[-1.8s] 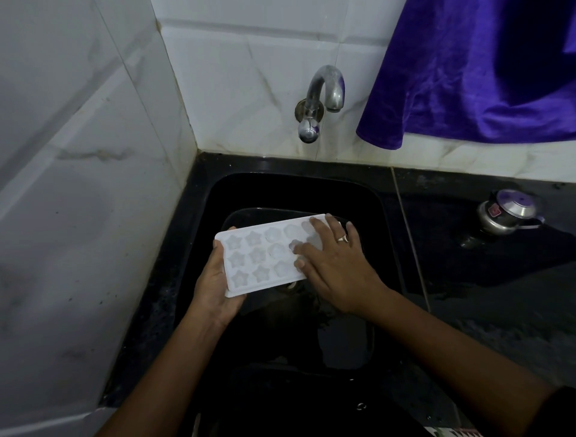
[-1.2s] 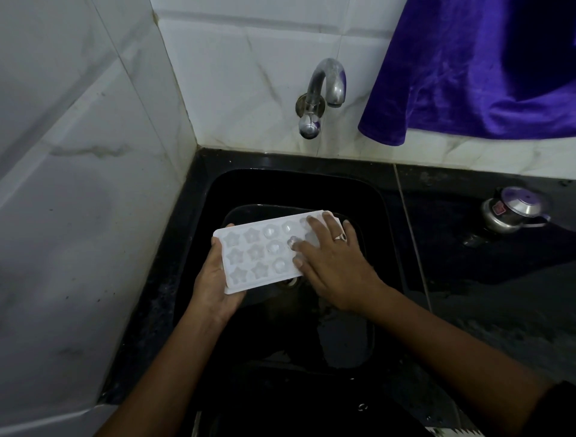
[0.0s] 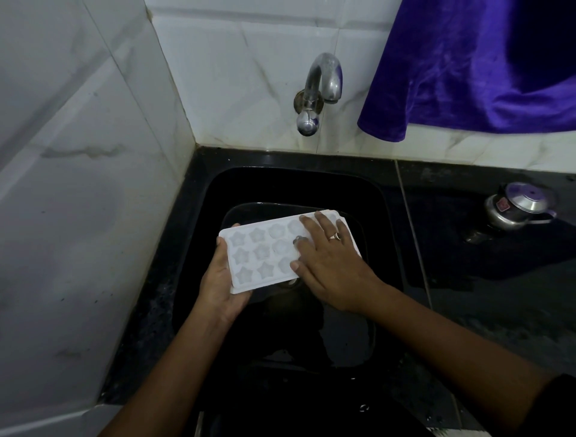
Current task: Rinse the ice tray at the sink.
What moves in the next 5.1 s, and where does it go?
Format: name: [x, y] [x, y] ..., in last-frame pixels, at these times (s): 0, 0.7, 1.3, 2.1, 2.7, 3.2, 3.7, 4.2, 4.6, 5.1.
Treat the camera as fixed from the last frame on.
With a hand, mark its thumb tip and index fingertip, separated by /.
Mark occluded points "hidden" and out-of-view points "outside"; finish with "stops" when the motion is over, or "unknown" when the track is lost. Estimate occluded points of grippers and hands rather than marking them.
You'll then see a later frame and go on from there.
white plastic ice tray: [288, 250] [288, 249] [279, 245] [275, 252] [260, 249] [252, 243] [252, 239] [253, 241] [257, 240] [256, 245]
left hand: [222, 236]/[244, 228] [222, 234]/[243, 227] [220, 233]/[242, 224] [213, 236]/[236, 228] [197, 229]/[220, 222] [194, 223]/[219, 217] [191, 221]/[215, 215] [193, 220]/[218, 214] [194, 223]/[221, 217] [198, 226]/[221, 219]
right hand: [297, 259]/[299, 246] [306, 259]/[300, 240] [318, 242]/[315, 235] [307, 244]/[310, 242] [292, 246]/[295, 239] [278, 241]/[285, 235] [280, 241]/[285, 229] [288, 239]/[290, 230] stops

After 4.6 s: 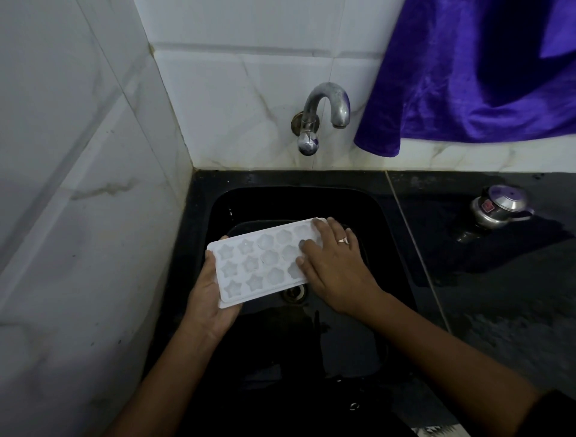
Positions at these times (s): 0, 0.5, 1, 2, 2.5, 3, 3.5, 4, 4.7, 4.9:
white plastic ice tray: [274, 260] [272, 265] [269, 266] [262, 266] [262, 268] [275, 273] [276, 277] [267, 271] [277, 273] [262, 264]
left hand: [211, 250]/[234, 240] [214, 252]/[234, 243] [210, 254]/[232, 243] [199, 255]/[223, 244] [203, 254]/[226, 243] [215, 256]/[237, 247] [215, 259]/[237, 251] [207, 256]/[229, 247] [215, 254]/[237, 247] [202, 251]/[223, 241]
right hand: [303, 256]/[306, 250] [307, 256]/[307, 249] [303, 262]/[303, 252] [309, 259]/[311, 245] [311, 254]/[314, 258] [319, 262]/[323, 259] [309, 273]/[320, 261] [312, 267]/[312, 258] [314, 265]/[323, 256] [313, 276]/[317, 250]

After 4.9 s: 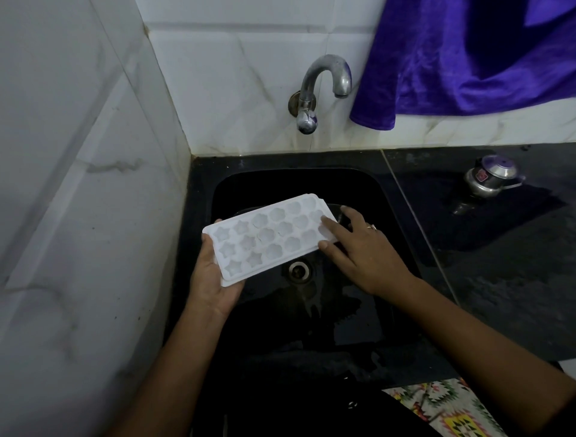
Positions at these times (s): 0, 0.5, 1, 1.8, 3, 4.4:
right hand: [322, 244]/[323, 222] [324, 241]/[329, 237] [321, 244]/[320, 234] [319, 240]/[323, 239] [317, 251]/[322, 235] [306, 258]/[310, 243]

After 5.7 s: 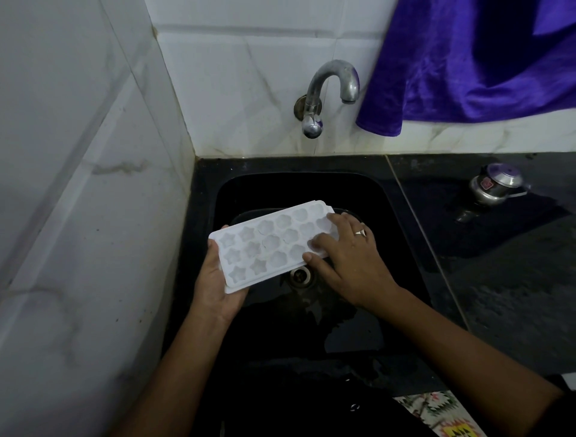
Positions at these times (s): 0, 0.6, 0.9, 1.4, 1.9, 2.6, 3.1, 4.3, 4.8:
right hand: [309, 254]/[315, 246] [311, 255]/[317, 247] [304, 260]/[310, 247] [294, 267]/[301, 255] [292, 271]/[297, 254] [293, 263]/[299, 251] [290, 270]/[296, 251] [294, 270]/[298, 253] [287, 263]/[293, 244]

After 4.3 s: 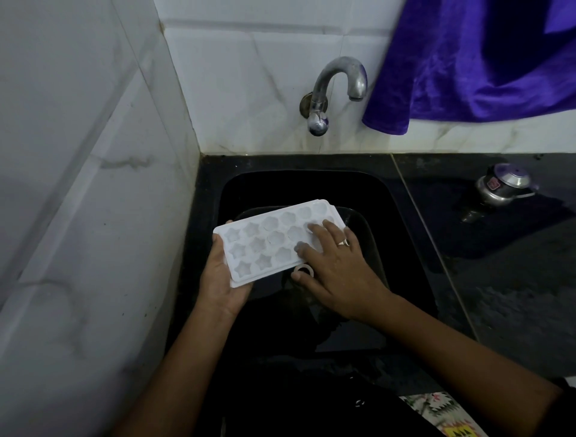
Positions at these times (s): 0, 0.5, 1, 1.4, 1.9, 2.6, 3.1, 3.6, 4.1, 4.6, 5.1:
white plastic ice tray: [281, 242] [282, 239] [286, 239] [291, 239] [284, 240] [287, 238] [283, 239] [290, 238] [281, 238] [290, 239] [293, 237]
left hand: [221, 231]/[241, 222] [222, 231]/[245, 221] [224, 232]/[247, 221] [225, 232]/[247, 221] [221, 231]/[242, 221] [225, 232]/[246, 221] [222, 231]/[242, 220] [226, 231]/[249, 221] [218, 230]/[240, 219] [225, 231]/[261, 223] [226, 230]/[259, 220]
right hand: [299, 268]/[302, 251] [291, 261]/[298, 242] [285, 269]/[290, 252] [280, 270]/[289, 254] [282, 273]/[287, 252] [284, 268]/[290, 253] [282, 279]/[286, 256] [281, 268]/[289, 254] [284, 273]/[285, 248] [265, 284]/[272, 260] [263, 278]/[274, 259]

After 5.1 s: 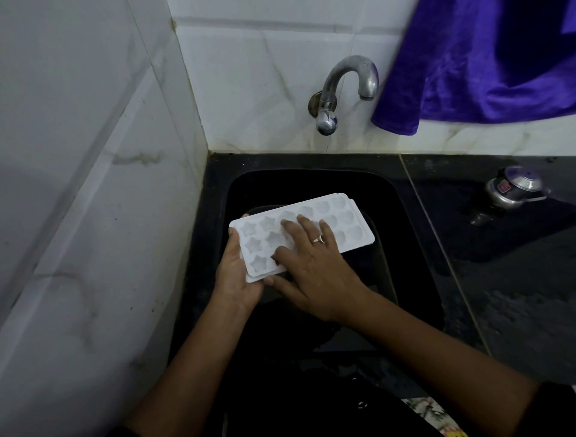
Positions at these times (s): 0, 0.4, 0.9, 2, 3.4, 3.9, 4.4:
white plastic ice tray: [300, 236] [293, 236] [302, 237] [304, 240] [298, 244] [294, 243] [287, 242]
left hand: [234, 227]/[266, 218] [232, 226]/[269, 218] [235, 228]/[271, 222] [241, 226]/[280, 229] [236, 232]/[273, 230] [230, 232]/[259, 223] [225, 233]/[249, 224]
right hand: [270, 276]/[281, 258] [270, 285]/[275, 258] [271, 279]/[281, 259] [260, 281]/[263, 265] [267, 289]/[259, 268] [287, 282]/[273, 251] [344, 254]/[334, 225]

